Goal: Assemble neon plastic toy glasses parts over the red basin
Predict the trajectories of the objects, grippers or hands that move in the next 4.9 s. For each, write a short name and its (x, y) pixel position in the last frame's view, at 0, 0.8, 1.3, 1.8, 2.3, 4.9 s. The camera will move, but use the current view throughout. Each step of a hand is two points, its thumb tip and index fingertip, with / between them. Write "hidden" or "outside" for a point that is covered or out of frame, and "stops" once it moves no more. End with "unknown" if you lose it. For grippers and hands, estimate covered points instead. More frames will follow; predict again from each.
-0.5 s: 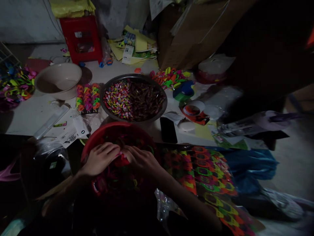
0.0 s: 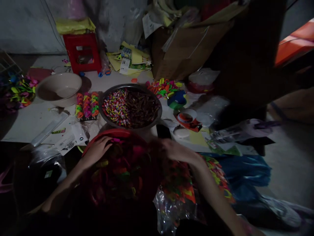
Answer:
pink plastic toy glasses frame: (129, 125) (138, 92) (138, 92) (138, 92) (138, 92) hidden
pink plastic toy glasses frame: (115, 140) (115, 147) (113, 151) (116, 152) (120, 154) hidden
left hand: (110, 145)/(113, 140) (118, 148)/(119, 142) (117, 149)/(117, 149) (117, 151)/(118, 148) (120, 152)/(119, 149) (109, 156)/(110, 150)

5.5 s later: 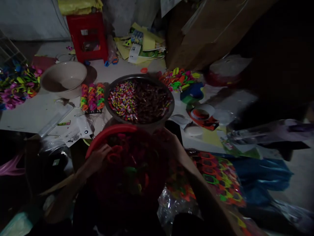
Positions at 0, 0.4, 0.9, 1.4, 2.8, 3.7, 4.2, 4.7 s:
orange plastic toy glasses frame: (117, 149) (122, 145) (129, 155) (128, 146) (124, 144) (117, 148) (119, 150) hidden
orange plastic toy glasses frame: (114, 158) (117, 164) (114, 156) (113, 151) (117, 142) (115, 139) (118, 140) (112, 138)
left hand: (110, 158)/(114, 153) (116, 157)/(117, 152) (115, 153)/(121, 148) (111, 146)/(118, 139) (123, 145)/(123, 142) (124, 150)/(120, 146) (121, 151)/(123, 147) (115, 144)/(113, 141)
right hand: (152, 137)/(153, 135) (131, 153)/(129, 144) (133, 159)/(133, 152) (132, 152)/(134, 148) (122, 156)/(123, 152) (131, 149)/(126, 144) (134, 155)/(124, 153) (155, 149)/(153, 154)

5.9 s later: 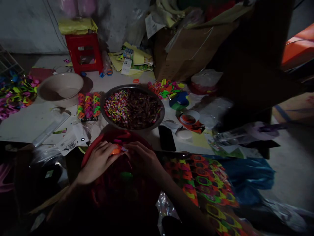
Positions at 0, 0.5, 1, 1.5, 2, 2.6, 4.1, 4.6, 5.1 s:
orange plastic toy glasses frame: (116, 151) (117, 149) (134, 122) (152, 93) (152, 93) (152, 93) hidden hidden hidden
pink plastic toy glasses frame: hidden hidden hidden (118, 138) (115, 137) (114, 140) (151, 85) (156, 87) hidden
left hand: (119, 154)/(119, 150) (117, 153)/(117, 152) (116, 156)/(118, 149) (119, 141)/(119, 135) (115, 138)/(114, 134) (118, 142)/(111, 132) (112, 151)/(112, 146) (106, 150)/(106, 144) (107, 152)/(106, 150)
right hand: (128, 154)/(122, 148) (129, 159)/(119, 155) (158, 140)/(158, 142) (146, 137)/(144, 132) (124, 146)/(123, 141) (129, 148)/(123, 139) (147, 87)/(147, 89) (153, 82)/(152, 84) (141, 119)/(141, 120)

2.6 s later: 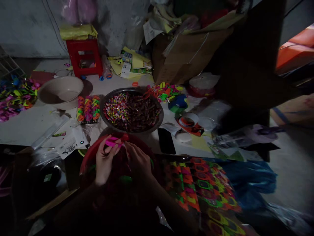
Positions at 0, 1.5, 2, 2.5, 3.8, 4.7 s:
pink plastic toy glasses frame: (113, 143) (150, 88) (155, 90) hidden hidden hidden
left hand: (117, 145)/(110, 135) (111, 154)/(111, 149) (106, 153)/(106, 147) (106, 155)/(106, 153) (123, 168)/(120, 155) (117, 162)/(118, 157)
right hand: (128, 151)/(122, 142) (146, 91)/(146, 92) (152, 85)/(151, 87) (140, 122)/(140, 123) (123, 154)/(117, 157) (127, 163)/(122, 160)

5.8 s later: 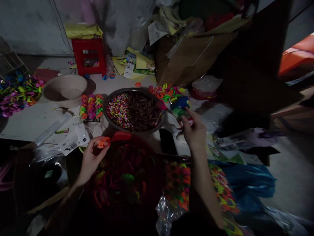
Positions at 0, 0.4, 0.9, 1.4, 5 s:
orange plastic toy glasses frame: (103, 143) (106, 143) (114, 147) (116, 148) hidden
left hand: (107, 147)/(103, 139) (109, 147)/(105, 138) (116, 154)/(119, 142) (117, 156)/(122, 142) (113, 164)/(113, 156)
right hand: (183, 118)/(179, 113) (133, 142)/(131, 136) (124, 153)/(117, 148) (124, 153)/(119, 149) (136, 131)/(135, 131)

